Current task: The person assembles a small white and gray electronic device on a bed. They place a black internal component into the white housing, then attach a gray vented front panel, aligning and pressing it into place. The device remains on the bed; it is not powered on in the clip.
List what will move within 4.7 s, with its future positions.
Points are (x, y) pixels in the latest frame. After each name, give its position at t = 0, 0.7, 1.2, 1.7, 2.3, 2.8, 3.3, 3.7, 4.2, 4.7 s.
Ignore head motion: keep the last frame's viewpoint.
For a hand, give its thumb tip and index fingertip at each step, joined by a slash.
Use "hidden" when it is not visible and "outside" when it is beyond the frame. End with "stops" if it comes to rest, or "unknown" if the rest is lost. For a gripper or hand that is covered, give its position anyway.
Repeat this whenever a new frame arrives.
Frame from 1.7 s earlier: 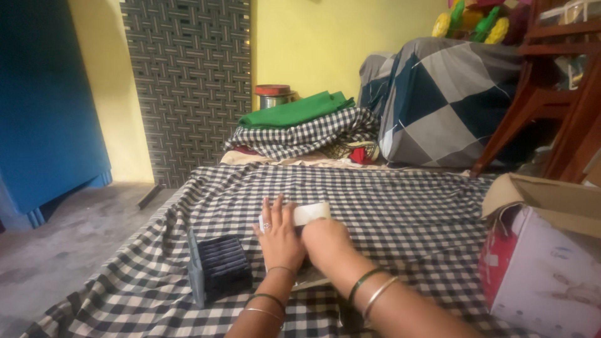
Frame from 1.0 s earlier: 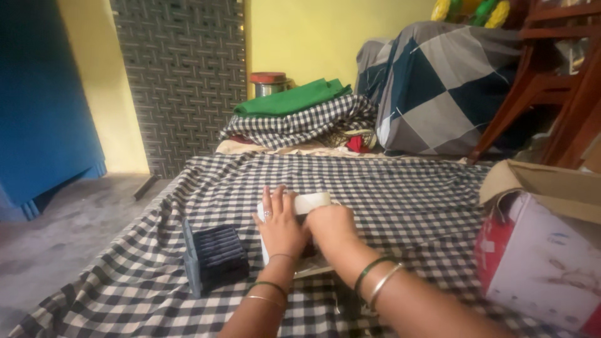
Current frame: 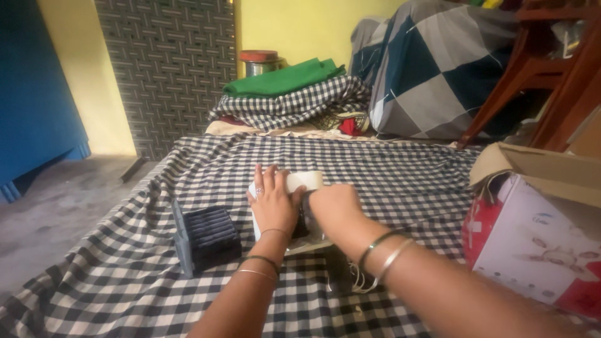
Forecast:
left hand: (304, 188)/(285, 172) (295, 201)/(288, 169) (281, 220)/(288, 178) (280, 222)/(287, 178) (284, 220)/(289, 177) (285, 219)/(289, 177) (284, 220)/(288, 177) (282, 220)/(287, 176) (283, 219)/(288, 176) (260, 219)/(246, 184)
right hand: (325, 217)/(326, 212) (337, 216)/(337, 219) (333, 223)/(333, 226) (335, 223)/(334, 225) (323, 230)/(327, 226) (324, 230)/(328, 226) (326, 227)/(323, 225) (328, 218)/(333, 216) (320, 225)/(319, 225) (345, 238)/(342, 236)

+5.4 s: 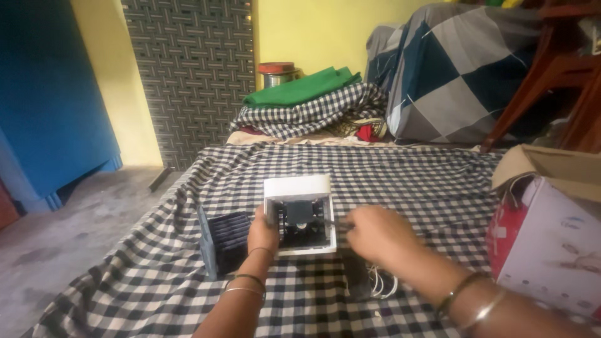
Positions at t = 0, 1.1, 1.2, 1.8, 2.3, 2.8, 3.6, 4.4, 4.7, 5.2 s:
white mini air cooler housing: (300, 215) (303, 206) (304, 207) (303, 207) (303, 207) (307, 221) (304, 242) stops
gray vented panel with black filter: (224, 241) (224, 241) (224, 241) (224, 241) (224, 241) (224, 241) (224, 241) (219, 232) (220, 235) (212, 266)
thin screwdriver: (338, 224) (330, 216) (330, 215) (331, 217) (331, 215) (392, 221) hidden hidden hidden hidden
left hand: (271, 219)/(267, 205) (274, 205)/(273, 198) (274, 205)/(273, 199) (273, 205)/(273, 198) (274, 207)/(273, 200) (277, 230)/(274, 208) (232, 287)/(232, 252) (174, 260)/(170, 249) (175, 261)/(172, 249) (158, 275)/(171, 254)
right hand: (356, 234)/(354, 236) (344, 224)/(344, 220) (344, 222)/(344, 218) (343, 226)/(343, 220) (344, 233)/(346, 223) (396, 245)/(400, 236) (352, 286)/(361, 270) (197, 245)/(213, 228) (205, 243)/(212, 234) (229, 256)/(226, 247)

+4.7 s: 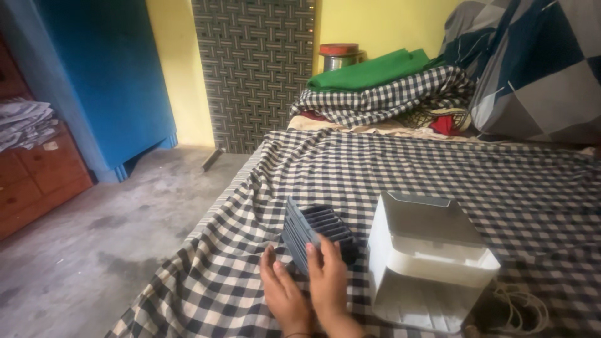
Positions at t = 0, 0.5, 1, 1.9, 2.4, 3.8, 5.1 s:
gray vented panel with black filter: (317, 236) (320, 273) outside outside (450, 333) (430, 327) (421, 315)
left hand: (276, 264)/(268, 248) (265, 281)/(272, 255) outside outside outside/(397, 328) (370, 321)/(380, 308) (372, 300)/(376, 269)
right hand: (310, 246)/(313, 235) (363, 272)/(349, 258) outside/(454, 331) outside/(538, 316) outside/(520, 309) outside/(472, 313) outside/(465, 303)

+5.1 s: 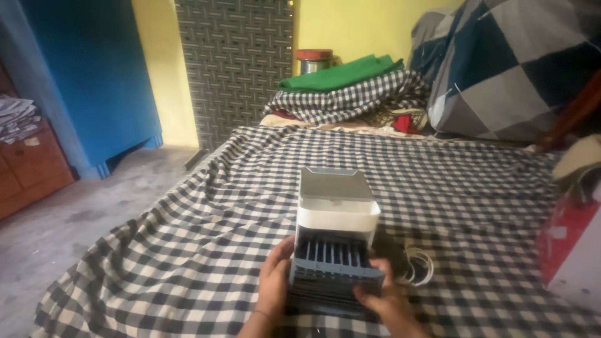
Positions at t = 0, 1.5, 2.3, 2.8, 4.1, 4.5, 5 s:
white mini air cooler housing: (336, 214) (336, 219) (332, 215) (347, 220) stops
gray vented panel with black filter: (334, 277) (336, 279) (312, 267) (296, 255) (308, 247) stops
left hand: (286, 260)/(294, 237) (315, 318)/(291, 236) (339, 310)/(266, 255) (298, 304)/(254, 224) (315, 292)/(281, 212) (317, 288)/(281, 208) (313, 290)/(270, 218)
right hand: (358, 287)/(366, 263) (375, 285)/(377, 243) (353, 180)/(354, 181) (376, 194)/(384, 187) (372, 196)/(380, 189) (371, 196)/(379, 189) (372, 213)/(402, 201)

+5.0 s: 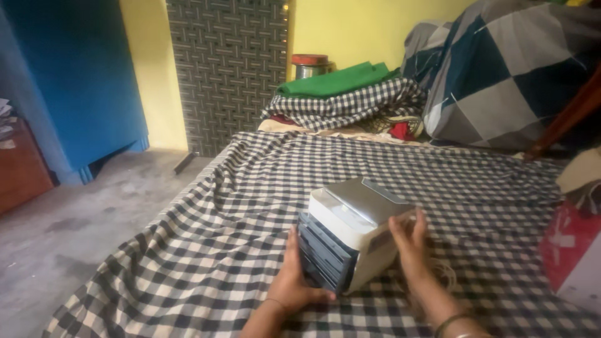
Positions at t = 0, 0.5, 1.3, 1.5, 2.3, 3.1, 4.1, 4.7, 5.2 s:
white mini air cooler housing: (360, 227) (353, 227) (354, 234) (354, 234) (336, 244) (316, 239) (330, 230) (360, 237) (347, 227)
gray vented panel with black filter: (325, 254) (324, 256) (329, 265) (325, 263) (278, 255) hidden (279, 244) (321, 261) (334, 266)
left hand: (336, 300)/(287, 226) (340, 298)/(293, 223) (304, 256)/(284, 235) (304, 251)/(291, 233) (269, 238)/(288, 239) (268, 226)/(285, 232) (289, 226)/(296, 225) (283, 239)/(275, 232) (294, 234)/(300, 237)
right hand: (393, 220)/(418, 208) (339, 262)/(365, 214) (411, 235)/(428, 213) (408, 254)/(417, 226) (377, 266)/(374, 240) (363, 282)/(374, 232) (367, 267)/(367, 247) (340, 274)/(401, 232) (354, 267)/(382, 232)

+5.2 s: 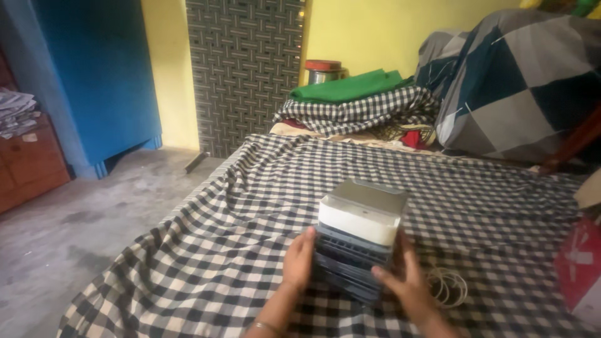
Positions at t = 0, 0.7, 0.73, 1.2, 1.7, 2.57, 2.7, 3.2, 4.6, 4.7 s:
gray vented panel with black filter: (349, 265) (362, 266) (362, 266) (364, 277) (361, 292) (359, 276) (358, 271) (360, 268) (367, 250) (368, 248)
left hand: (309, 231)/(314, 234) (335, 261)/(322, 231) (335, 261)/(322, 232) (336, 293)/(318, 242) (321, 281)/(319, 262) (321, 261)/(316, 255) (322, 257)/(319, 254) (326, 253)/(322, 249) (332, 247)/(321, 253) (333, 248)/(318, 262)
right hand: (372, 266)/(399, 232) (393, 267)/(396, 258) (392, 267)/(399, 257) (372, 288)/(392, 273) (393, 304)/(401, 290) (394, 279)/(387, 281) (390, 275)/(388, 276) (393, 268)/(394, 279) (409, 253)/(411, 252) (417, 248)/(416, 247)

